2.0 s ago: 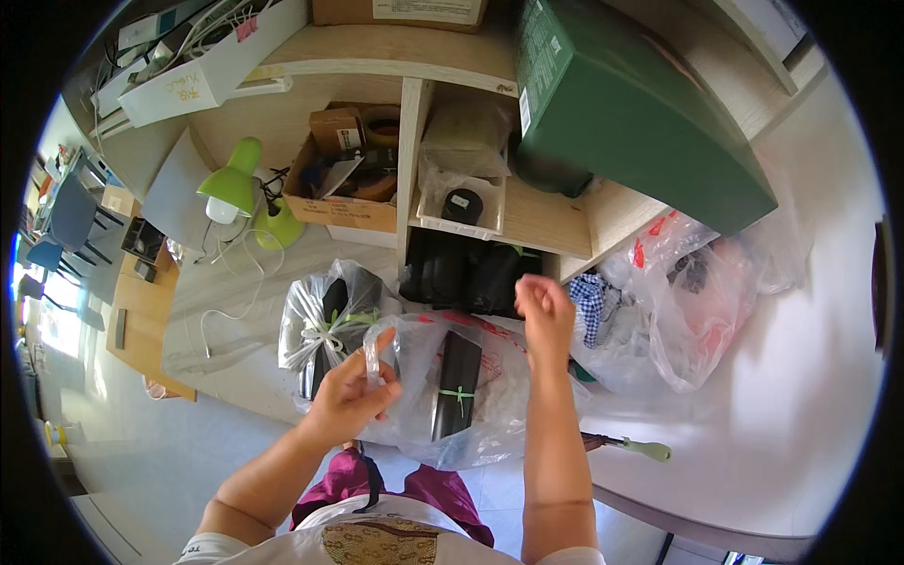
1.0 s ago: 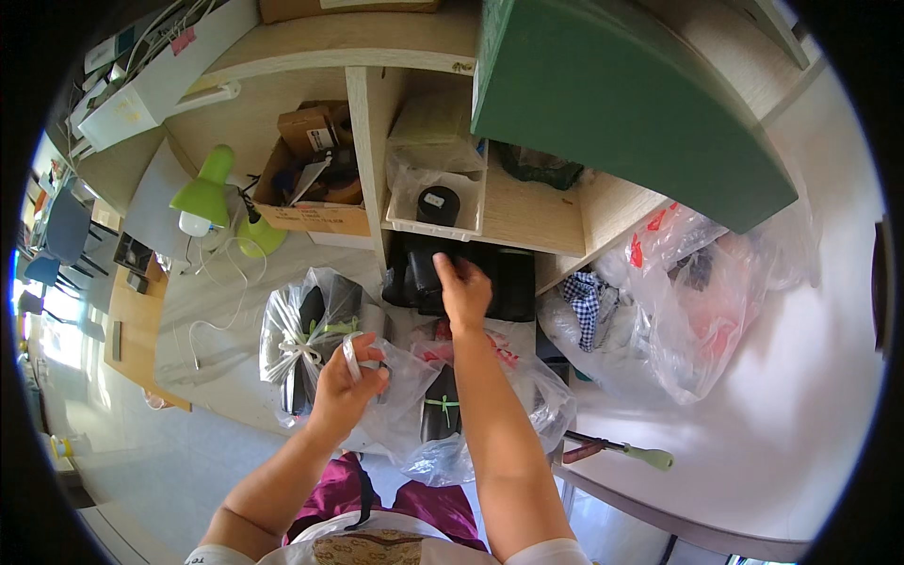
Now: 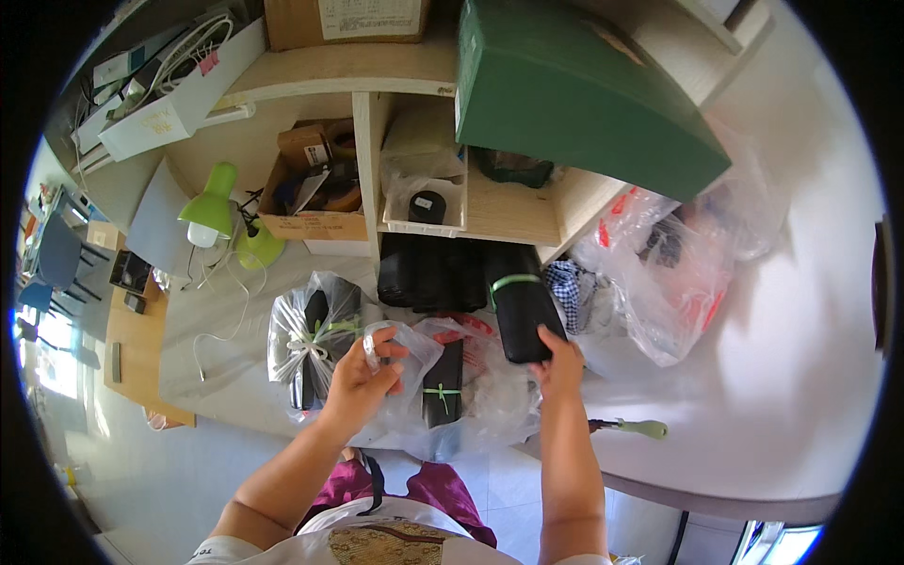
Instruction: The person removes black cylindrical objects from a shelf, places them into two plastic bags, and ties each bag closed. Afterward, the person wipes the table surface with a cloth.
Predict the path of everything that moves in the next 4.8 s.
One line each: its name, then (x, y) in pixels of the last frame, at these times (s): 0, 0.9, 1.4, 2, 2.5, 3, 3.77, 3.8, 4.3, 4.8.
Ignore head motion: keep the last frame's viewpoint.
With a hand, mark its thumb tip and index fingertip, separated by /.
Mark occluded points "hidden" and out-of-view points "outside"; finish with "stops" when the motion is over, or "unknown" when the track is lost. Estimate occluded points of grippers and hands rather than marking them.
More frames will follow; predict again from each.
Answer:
clear plastic bag with red print: (455, 388) (461, 385) (464, 393) (467, 394) (465, 392) (442, 367) (460, 386) (461, 385) (456, 396) (443, 397)
black roll with green tie: (520, 301) (478, 371) (478, 382) (478, 382) (478, 382) (478, 382) hidden hidden hidden hidden
black roll with green tie: (465, 275) (465, 275) (465, 275) (465, 275) (465, 275) (477, 272) (521, 441) (506, 457) (440, 387) (461, 403)
left hand: (398, 369)/(392, 332) (402, 392)/(388, 348) (377, 376)/(364, 325) (363, 395)/(355, 326) (354, 409)/(343, 333) (371, 386)/(357, 328) (404, 411)/(396, 333) (406, 415)/(397, 335) (373, 449)/(385, 359) (351, 418)/(369, 347)
right hand: (543, 329)/(550, 328) (474, 416)/(480, 414) (547, 433)/(576, 434) (577, 385)/(581, 384) (588, 375)/(585, 367) (466, 291)/(495, 280) (559, 497)/(545, 485) (556, 506)/(539, 496) (439, 414)/(434, 403) (460, 443)/(485, 419)

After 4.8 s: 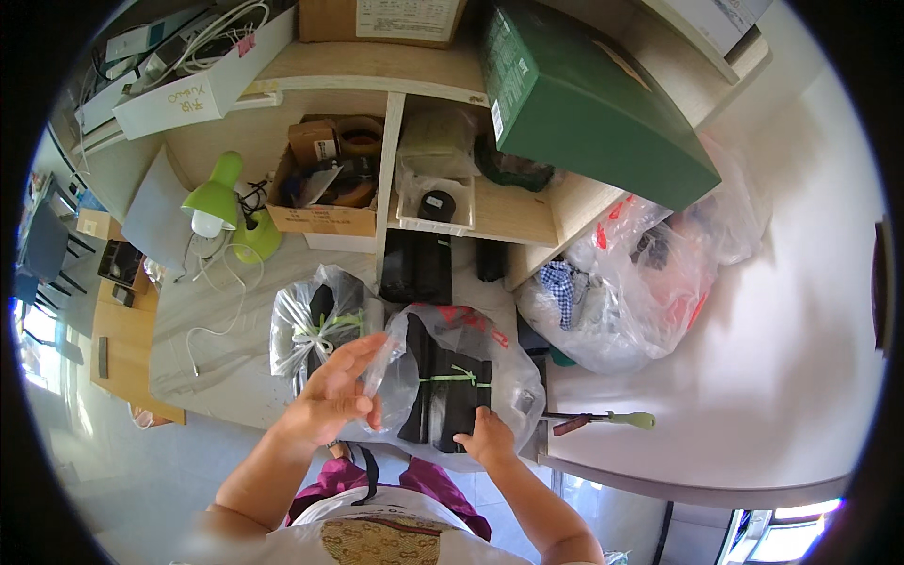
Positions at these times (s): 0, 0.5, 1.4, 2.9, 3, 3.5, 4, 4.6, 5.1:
clear plastic bag with red print: (455, 384) (445, 369) (437, 366) (442, 388) (439, 391) (456, 392) (444, 387) (417, 375) (436, 393)
black roll with green tie: (434, 268) (434, 268) (434, 268) (521, 335) (513, 390) (417, 390) stops
black roll with green bow: hidden hidden hidden hidden (453, 270) (453, 270) (453, 270) (447, 269) (509, 346)
left hand: (368, 406)/(381, 338) (395, 373)/(394, 331) (411, 386)/(405, 358) (383, 388)/(394, 332) (378, 385)/(390, 326) (379, 393)/(394, 333) (392, 410)/(367, 374) (335, 354)/(340, 370) (382, 362)/(380, 324)
right hand: (455, 435)/(479, 412) (454, 296)/(458, 292) (437, 302)/(444, 296) (557, 403)/(553, 387) (557, 456)/(541, 433) (404, 452)/(428, 434) (409, 457)/(433, 424) (438, 293)/(458, 284) (549, 402)/(538, 389)

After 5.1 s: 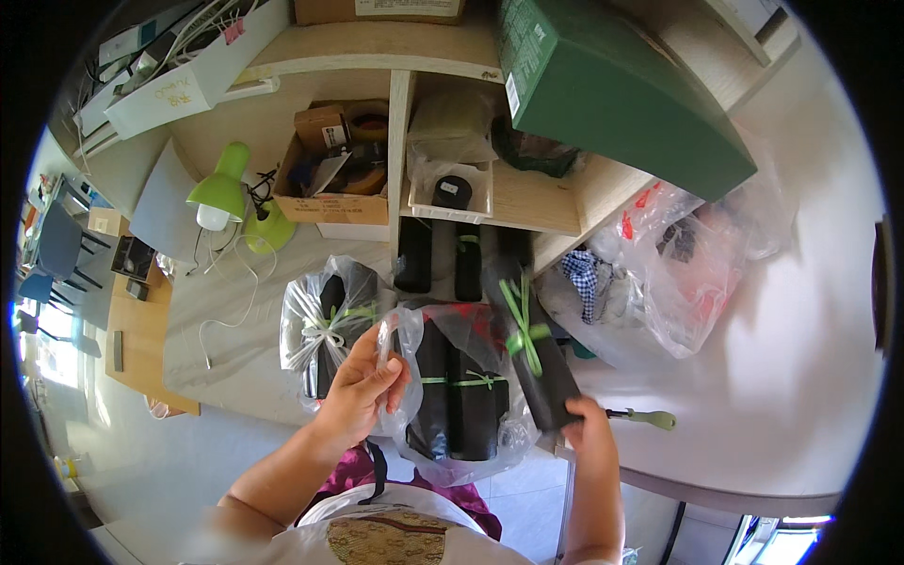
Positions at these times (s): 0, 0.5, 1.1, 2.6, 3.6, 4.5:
clear plastic bag with red print: (452, 393) (469, 389) (438, 381) (454, 395) (445, 366) (466, 390)
black roll with green bow: (531, 343) (440, 394) (418, 389) hidden hidden hidden
black roll with green tie: (414, 256) (414, 256) (414, 256) (458, 370) (491, 364) (491, 364)
black roll with wide green band: (468, 261) (468, 261) (468, 261) (468, 261) (455, 260) (443, 386)
left hand: (395, 360)/(395, 319) (404, 401)/(416, 353) (384, 381)/(393, 339) (402, 383)/(418, 333) (404, 378)/(408, 322) (409, 380)/(399, 325)
right hand: (570, 401)/(559, 386) (440, 452)/(442, 431) (423, 276)/(451, 261) (450, 439)/(469, 402) (436, 289)/(470, 271) (458, 416)/(495, 387)

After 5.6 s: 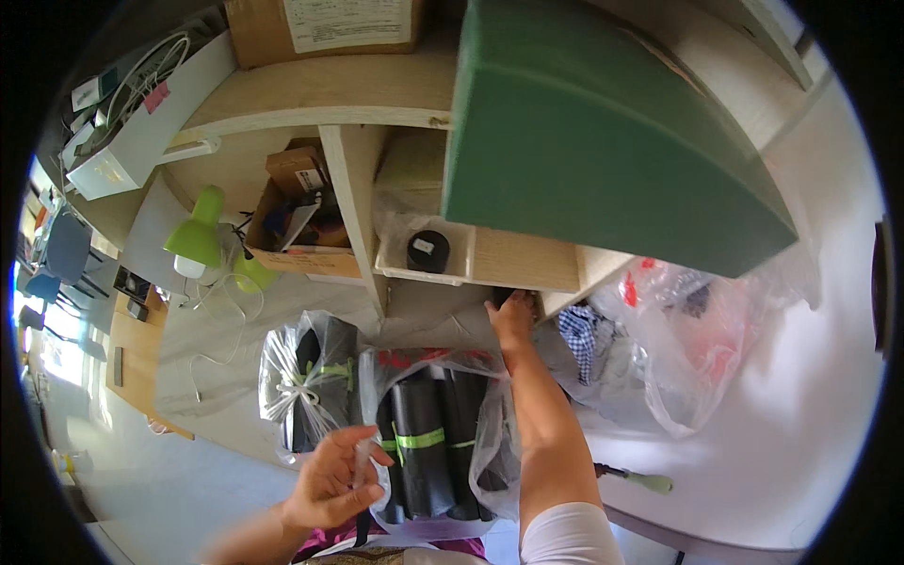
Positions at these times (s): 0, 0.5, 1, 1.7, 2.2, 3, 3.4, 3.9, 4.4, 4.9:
clear plastic bag with red print: (438, 438) (448, 455) (451, 436) (464, 438) (449, 455) (436, 452) (436, 446) (434, 430) stops
black roll with green bow: (508, 299) (527, 370) (479, 501) (508, 432) (477, 460) hidden hidden hidden hidden hidden
left hand: (378, 492)/(369, 427) (423, 469)/(407, 406) (461, 451)/(471, 421) (487, 483)/(508, 454) (443, 472)/(423, 439) (449, 435)/(466, 411) (463, 431)/(463, 423) (442, 417)/(434, 412) (444, 395)/(449, 388) (418, 385)/(439, 344)
right hand: (488, 304)/(524, 286) (533, 398)/(541, 386) (530, 547)/(488, 539) (533, 452)/(554, 438) (502, 488)/(503, 481) (495, 441)/(479, 412) (482, 436)/(467, 416) (442, 429)/(446, 406) (453, 408)/(449, 430) (427, 456)/(447, 445)

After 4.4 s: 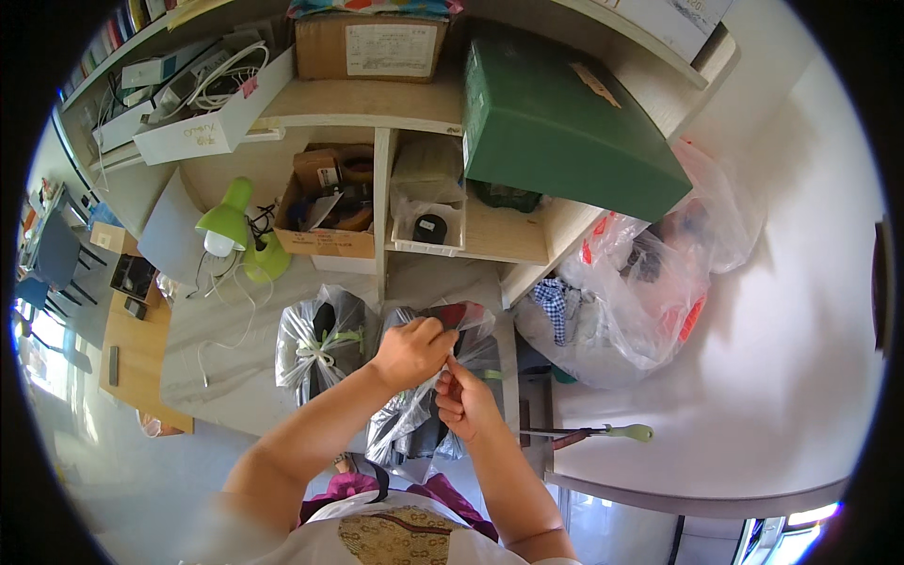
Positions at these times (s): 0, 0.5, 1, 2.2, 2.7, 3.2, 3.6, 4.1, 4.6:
left hand: (445, 348)/(450, 340) (422, 345)/(439, 309) (448, 288)/(447, 295) (433, 369)/(418, 363) (454, 378)/(448, 379) (454, 372)/(443, 370) (454, 370)/(445, 354) (408, 362)/(399, 350) (433, 348)/(442, 341)
right hand: (453, 360)/(450, 379) (431, 408)/(448, 398) (488, 458)/(479, 448) (456, 377)/(470, 374) (472, 379)/(482, 385) (454, 370)/(460, 340) (446, 363)/(444, 337) (479, 385)/(478, 395) (418, 396)/(412, 405)

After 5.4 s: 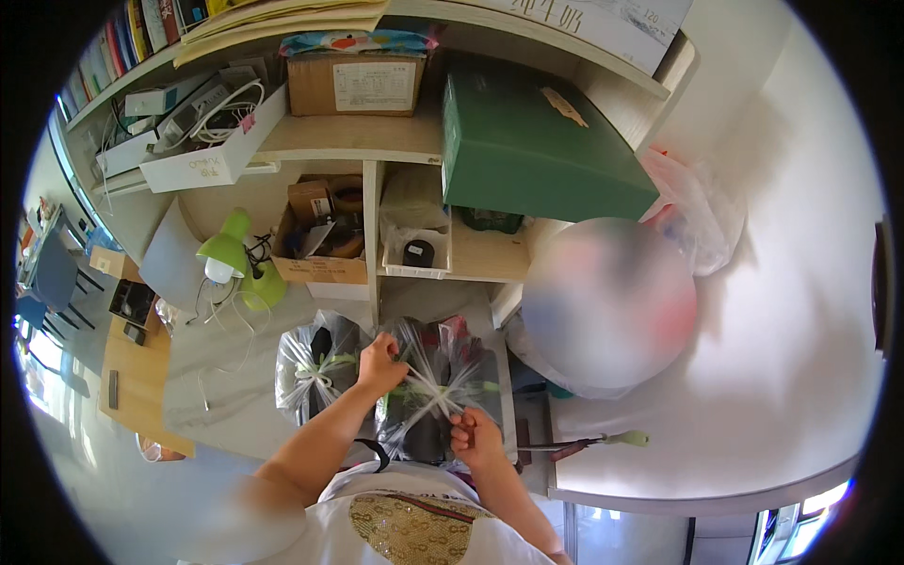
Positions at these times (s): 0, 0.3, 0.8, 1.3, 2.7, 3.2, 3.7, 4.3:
left hand: (404, 366)/(395, 353) (411, 357)/(401, 348) (424, 368)/(402, 371) (445, 384)/(436, 376) (414, 385)/(411, 368) (400, 399)/(389, 371) (313, 376)/(299, 365) (333, 391)/(325, 379)
right hand: (465, 404)/(467, 419) (465, 405)/(466, 419) (472, 394)/(454, 392) (440, 388)/(441, 367) (466, 404)/(468, 401) (459, 421)/(473, 408) (435, 380)/(441, 373) (427, 394)/(447, 404)

